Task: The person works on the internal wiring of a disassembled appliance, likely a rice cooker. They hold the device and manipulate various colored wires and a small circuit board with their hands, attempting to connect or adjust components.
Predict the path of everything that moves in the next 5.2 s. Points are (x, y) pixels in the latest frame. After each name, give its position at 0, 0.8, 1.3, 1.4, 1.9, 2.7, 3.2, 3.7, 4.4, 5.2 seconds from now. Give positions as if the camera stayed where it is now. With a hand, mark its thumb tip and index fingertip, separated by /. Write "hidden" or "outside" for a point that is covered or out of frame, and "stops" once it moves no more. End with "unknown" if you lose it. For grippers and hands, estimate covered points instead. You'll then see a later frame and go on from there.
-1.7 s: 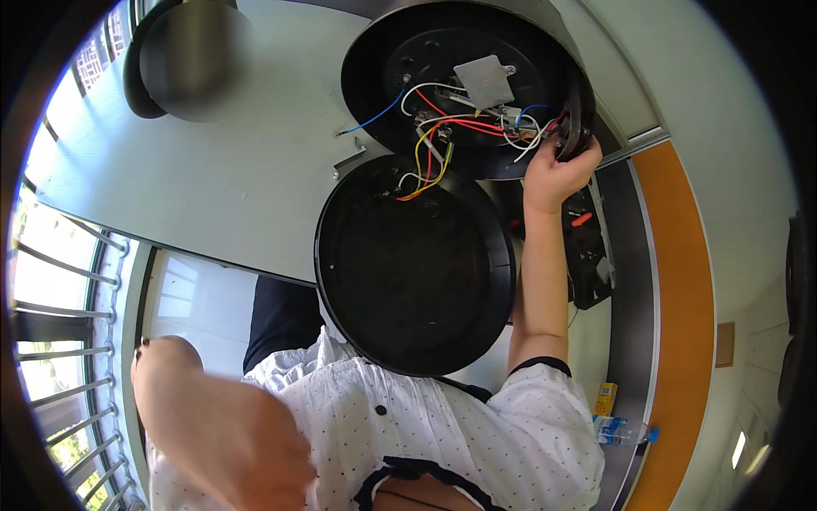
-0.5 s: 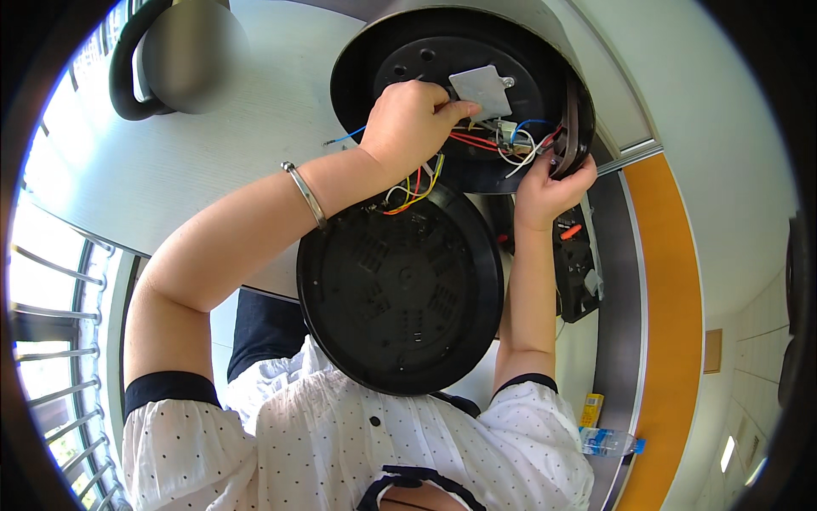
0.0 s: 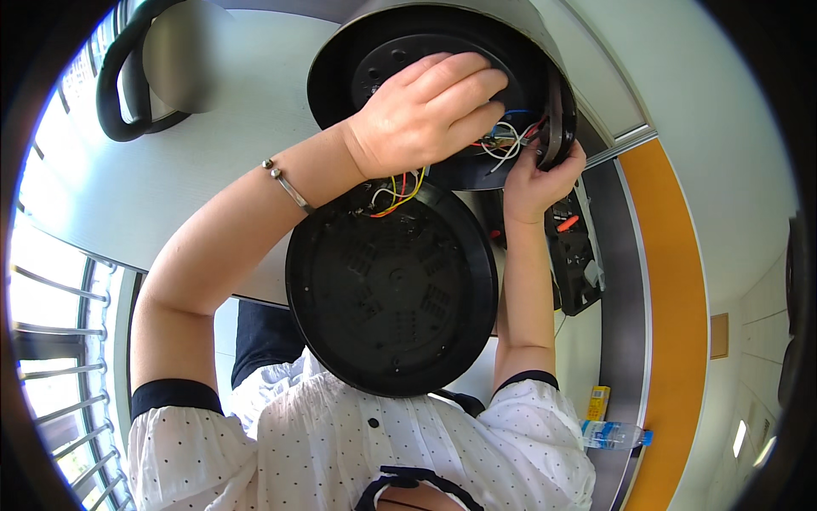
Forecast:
dark gray rice cooker body: (442, 74) (449, 78) (450, 80) (448, 79) (443, 83) (485, 66) (488, 77) (493, 74) stops
left hand: (463, 120)/(501, 104) (473, 101)/(498, 33) (473, 99)/(486, 42) (475, 100)/(488, 41) (473, 89)/(490, 28) (451, 105)/(466, 20) (436, 92)/(464, 15) (432, 93)/(459, 12) (429, 92)/(458, 11) (424, 94)/(461, 8)
right hand: (535, 139)/(563, 134) (534, 133)/(561, 131) (530, 134)/(562, 130) (527, 138)/(560, 128) (528, 138)/(567, 128) (514, 145)/(557, 121) (513, 133)/(552, 115) (529, 128)/(548, 119) (522, 129)/(544, 122) (519, 126)/(541, 124)

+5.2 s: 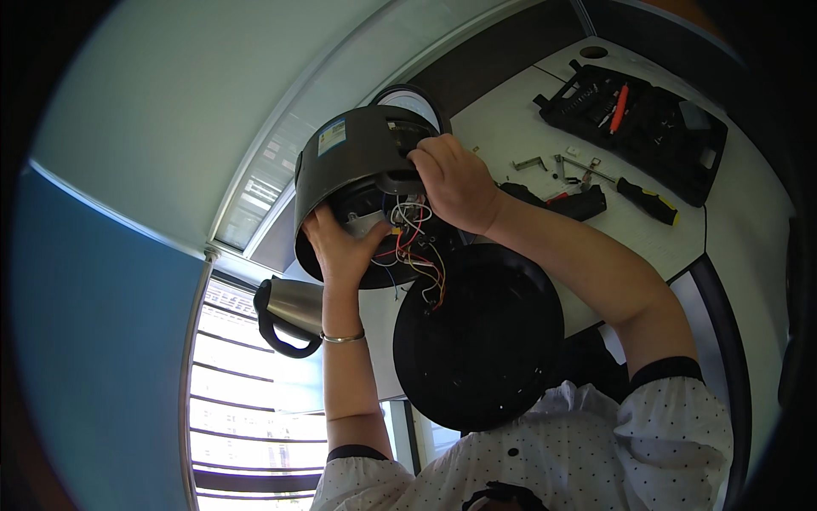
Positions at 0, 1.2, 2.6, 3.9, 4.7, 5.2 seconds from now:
colored wires with small circuit board: (407, 231) (407, 231) (407, 231) (407, 231) (407, 231) (424, 215)
left hand: (383, 224)/(321, 187) (404, 201)/(405, 155) (389, 183)/(401, 151) (406, 194)/(403, 173) (418, 216)/(349, 170) (416, 202)/(352, 162)
right hand: (421, 173)/(416, 158) (419, 178)/(415, 162) (424, 169)/(425, 163) (437, 171)/(426, 143) (459, 158)/(441, 132) (459, 154)/(444, 132)

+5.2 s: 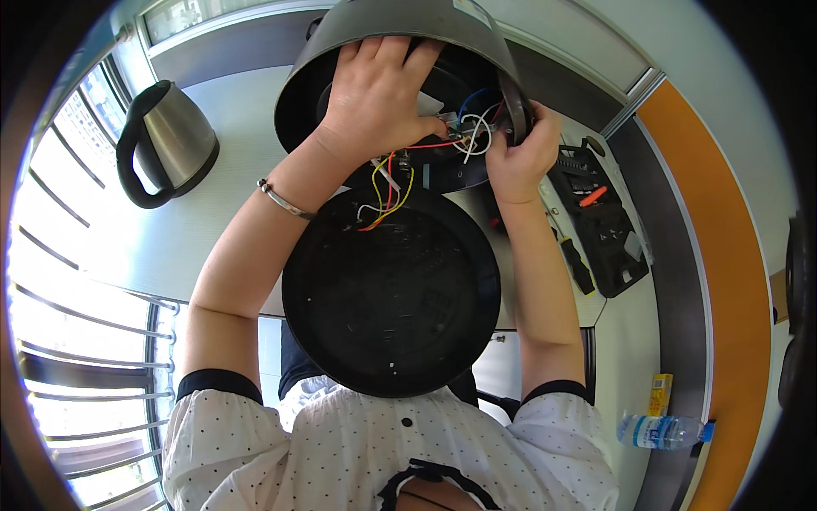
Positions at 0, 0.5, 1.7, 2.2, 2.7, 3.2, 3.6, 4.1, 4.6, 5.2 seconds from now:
dark gray rice cooker body: (402, 80) (403, 79) (413, 80) (418, 78) stops
colored wires with small circuit board: (449, 141) (453, 141) (457, 149) (463, 142) (462, 142) (459, 142) (458, 140) (453, 143) (455, 157) (459, 145)
left hand: (439, 121)/(449, 39) (418, 147)/(438, 134) (438, 159)/(437, 147) (442, 141)/(441, 134) (438, 144)/(439, 138) (436, 139)/(432, 134) (438, 142)/(431, 127) (418, 134)/(437, 122) (431, 181)/(439, 162) (438, 144)/(437, 135)

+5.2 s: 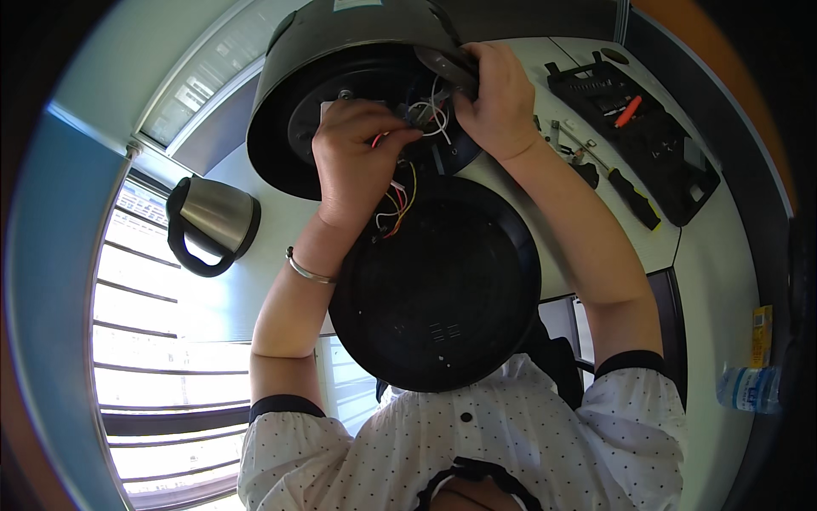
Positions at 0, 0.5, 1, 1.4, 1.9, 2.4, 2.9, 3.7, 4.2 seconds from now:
dark gray rice cooker body: (361, 83) (362, 82) (362, 79) (362, 76) (368, 76) (366, 78) (366, 81) (378, 84) (367, 87)
colored wires with small circuit board: (420, 126) (425, 123) (404, 129) (404, 127) (413, 127) (425, 130) (431, 129) (453, 118) (439, 121)
left hand: (410, 133)/(401, 126) (415, 133)/(407, 129) (391, 136)/(375, 122) (395, 130)/(381, 120) (400, 136)/(383, 125) (412, 140)/(399, 125) (418, 139)/(402, 127) (443, 141)/(427, 126) (432, 138)/(411, 140)
right hand: (459, 81)/(463, 49) (463, 84)/(464, 50) (432, 96)/(443, 61) (442, 97)/(447, 57) (441, 109)/(450, 63) (458, 106)/(469, 66) (465, 104)/(474, 67) (498, 92)/(497, 59) (484, 90)/(489, 60)

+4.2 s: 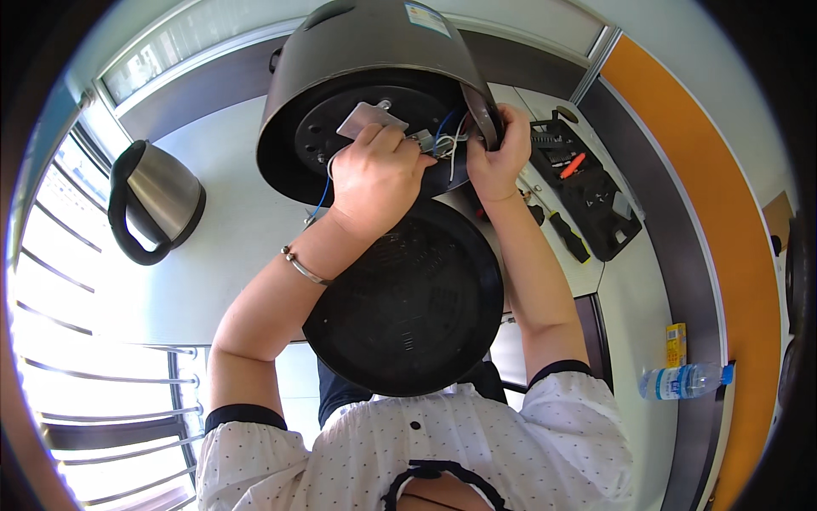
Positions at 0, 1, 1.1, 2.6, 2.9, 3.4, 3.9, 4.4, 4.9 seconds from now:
colored wires with small circuit board: (438, 148) (431, 149) (432, 149) (435, 158) (429, 160) (418, 157) stops
left hand: (427, 162)/(410, 159) (430, 160)/(408, 154) (429, 160)/(407, 154) (411, 180)/(420, 160) (393, 174)/(405, 157) (381, 127)/(376, 90) (395, 132)/(375, 58) (389, 123)/(363, 58) (396, 123)/(372, 58)
right hand: (475, 130)/(494, 109) (471, 131)/(489, 107) (471, 131)/(489, 108) (477, 126)/(495, 108) (477, 126)/(495, 108) (480, 129)/(496, 109) (487, 120)/(503, 105) (485, 116)/(505, 99) (485, 108)/(512, 96)

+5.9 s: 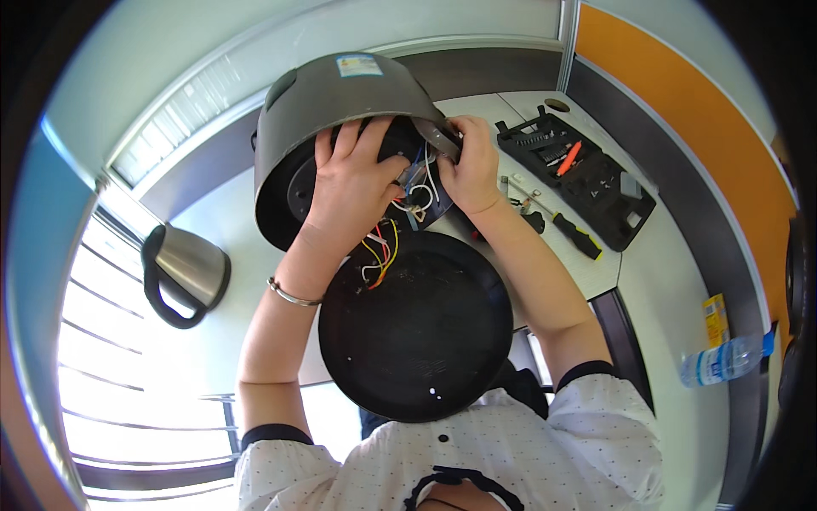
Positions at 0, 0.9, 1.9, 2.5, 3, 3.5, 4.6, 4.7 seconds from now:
dark gray rice cooker body: (354, 143) (356, 143) (361, 136) (369, 138) (372, 137) stops
colored wires with small circuit board: (406, 204) (408, 202) (412, 192) (399, 193) (399, 192) (391, 195) stops
left hand: (394, 186)/(405, 165) (388, 176)/(397, 129) (391, 168)/(415, 140) (375, 169)/(399, 144) (372, 170)/(399, 144) (368, 171)/(378, 126) (359, 166)/(374, 111) (359, 165)/(376, 112)
right hand: (445, 150)/(451, 121) (441, 147)/(449, 116) (445, 146)/(452, 107) (431, 146)/(449, 118) (439, 138)/(446, 118) (436, 139)/(442, 121) stops

